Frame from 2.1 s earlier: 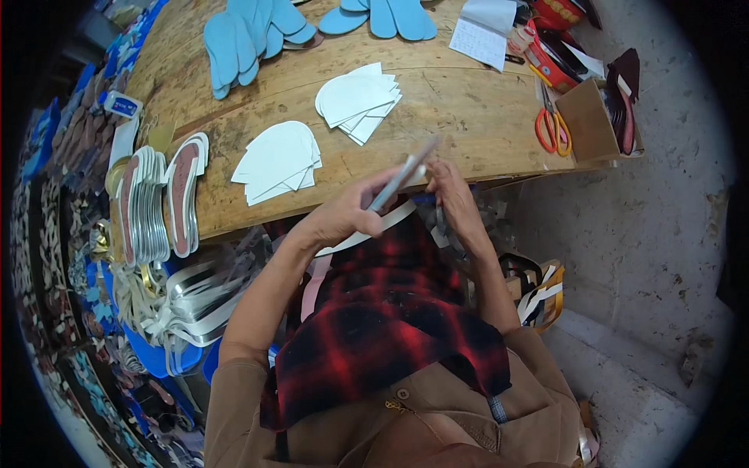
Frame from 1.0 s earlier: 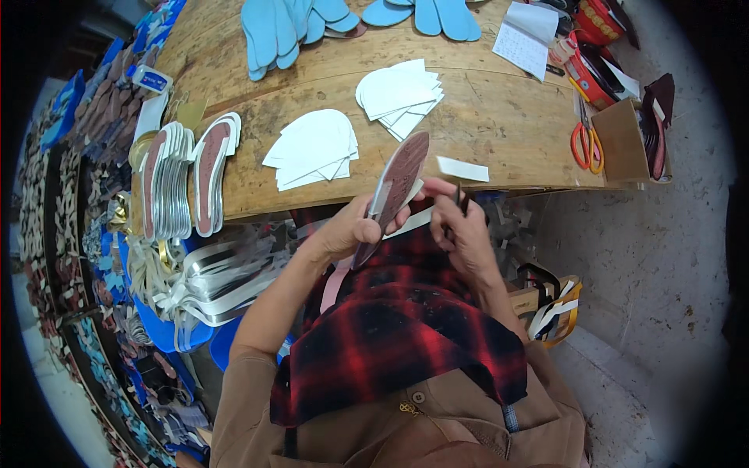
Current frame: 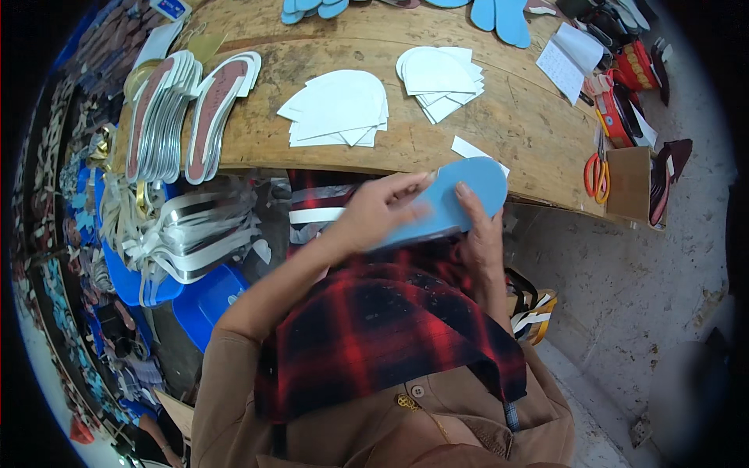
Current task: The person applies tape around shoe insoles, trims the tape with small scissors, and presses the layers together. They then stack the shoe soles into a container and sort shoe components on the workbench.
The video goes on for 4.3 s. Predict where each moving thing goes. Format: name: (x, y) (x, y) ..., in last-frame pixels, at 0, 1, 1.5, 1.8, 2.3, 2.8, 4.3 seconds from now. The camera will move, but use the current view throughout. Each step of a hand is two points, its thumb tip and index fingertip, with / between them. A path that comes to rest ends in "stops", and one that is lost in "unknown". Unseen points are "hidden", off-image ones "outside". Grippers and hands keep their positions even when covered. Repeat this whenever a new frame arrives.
blue and maroon insole with taped edge: (431, 211) (357, 98) (344, 98) (346, 115) (236, 152) hidden (301, 179)
left hand: (436, 224)/(422, 173) (319, 58)/(341, 74) (343, 93)/(361, 93) (337, 109)/(360, 112) (189, 150)/(259, 115) unknown
right hand: (465, 187)/(460, 177) (386, 150)/(371, 173) (389, 164)/(395, 162) (369, 127)/(371, 146) (343, 145)/(345, 147) (350, 123)/(342, 109) (358, 109)/(350, 100)

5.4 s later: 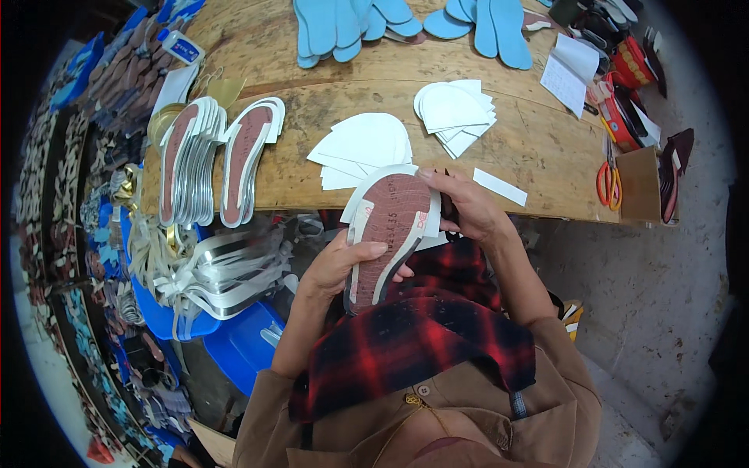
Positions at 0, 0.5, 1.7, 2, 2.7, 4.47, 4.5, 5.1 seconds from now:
blue and maroon insole with taped edge: (384, 234) (383, 234) (381, 236) (385, 237) (387, 210) hidden hidden hidden
large stack of silver-edged insoles: (190, 161) (190, 161) (190, 161) (190, 161) (190, 161) (203, 143) (200, 152) (190, 139)
white rounded toe piece: (392, 173) (389, 169) (384, 173) (388, 174) (388, 157) hidden hidden hidden
small black thread snips: (448, 204) (447, 204) (437, 223) (437, 227) hidden (536, 146) stops
left hand: (386, 247)/(403, 238) (382, 243)/(401, 234) (350, 208)/(374, 204) (373, 224)/(379, 211) (398, 253)/(352, 208) (198, 165)/(163, 147) (198, 166)/(162, 145) (196, 192)/(173, 179)
right hand: (426, 174)/(414, 191) (426, 171)/(414, 192) (418, 199)/(414, 207) (425, 195)/(416, 205) (461, 181)/(453, 181) (217, 149)/(216, 147) (217, 148)/(216, 145) (197, 177)/(219, 118)

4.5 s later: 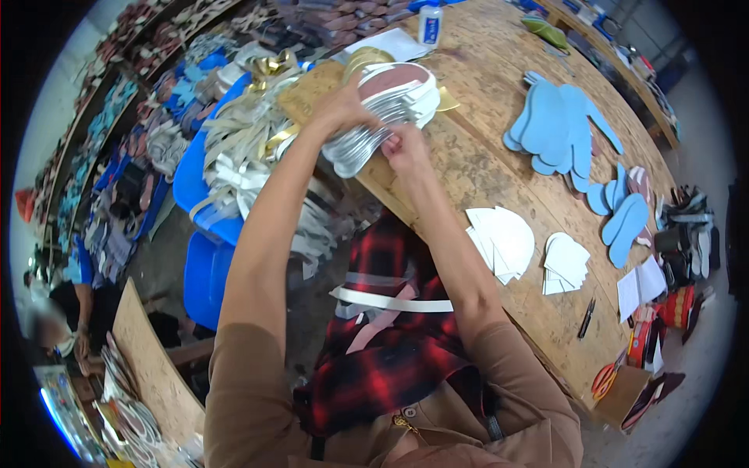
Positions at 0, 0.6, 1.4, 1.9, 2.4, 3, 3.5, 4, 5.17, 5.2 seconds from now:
large stack of silver-edged insoles: (379, 117) (400, 105) (390, 233) (410, 247) (468, 277) (352, 349) (230, 345) (263, 309) (243, 298) (244, 298)
left hand: (379, 128)/(359, 79) (364, 146)/(345, 112) (373, 204)/(406, 204) (434, 252)/(439, 262) (462, 349)/(494, 343) (268, 344)/(296, 290) (233, 371)/(227, 328) (230, 378)/(234, 320) (236, 310)/(248, 304) (236, 306)/(248, 304)
right hand: (392, 128)/(392, 125) (392, 142)/(438, 119) (556, 270)/(535, 261) (611, 263)/(613, 264) (613, 281)/(611, 284) (420, 282)/(416, 251) (291, 425)/(260, 378) (269, 261)/(265, 271) (246, 311)/(245, 304) (248, 311)/(246, 304)

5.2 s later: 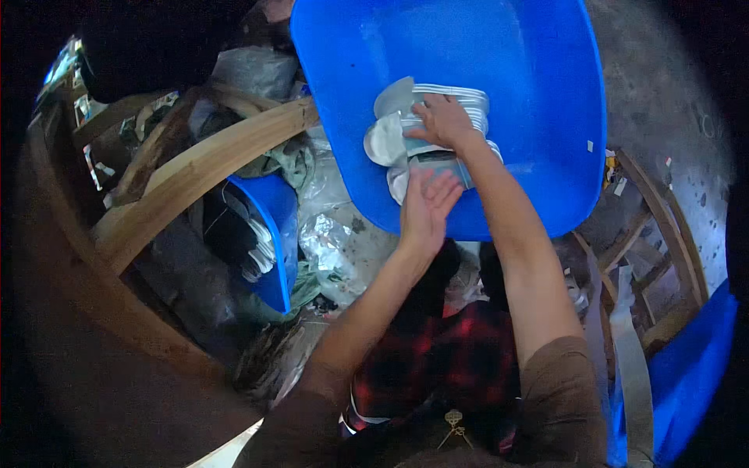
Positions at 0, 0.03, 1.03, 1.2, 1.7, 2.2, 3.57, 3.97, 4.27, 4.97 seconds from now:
large stack of silver-edged insoles: (431, 119) (431, 119) (421, 143) stops
left hand: (402, 160)/(427, 158) (415, 162)/(429, 163) (372, 155)/(367, 162) (379, 162)/(370, 166) (371, 249)/(393, 205) unknown
right hand: (406, 138)/(415, 109) (408, 138)/(416, 109) (397, 125)/(416, 117) (387, 128)/(413, 113) (439, 59)/(422, 62) (469, 428)/(455, 413) (511, 430)/(532, 416) outside outside outside

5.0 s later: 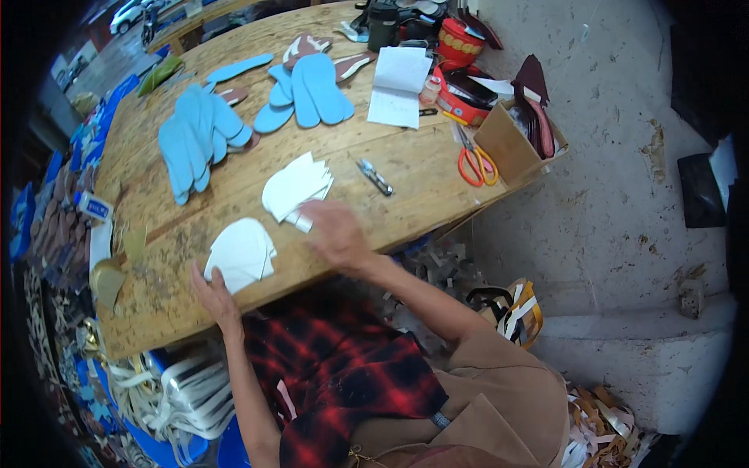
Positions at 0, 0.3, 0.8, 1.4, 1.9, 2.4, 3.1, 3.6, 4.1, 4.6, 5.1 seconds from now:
bunch of maroon shoe parts: (534, 108) (534, 108) (534, 108) (536, 114) (522, 104) (525, 121) hidden hidden hidden hidden hidden
left hand: (217, 271)/(201, 263) (224, 266)/(210, 261) (227, 270)/(211, 265) (225, 269)/(210, 265) (230, 263)/(214, 259) (227, 273)/(210, 268) (212, 286)/(189, 285) outside outside outside outside
right hand: (313, 240)/(309, 211) (449, 126)/(444, 128) (487, 130)/(486, 129) (533, 140)/(555, 128) (525, 130)/(539, 124) (518, 110)/(516, 117) (201, 160)/(199, 168) (174, 462)/(184, 462) unknown

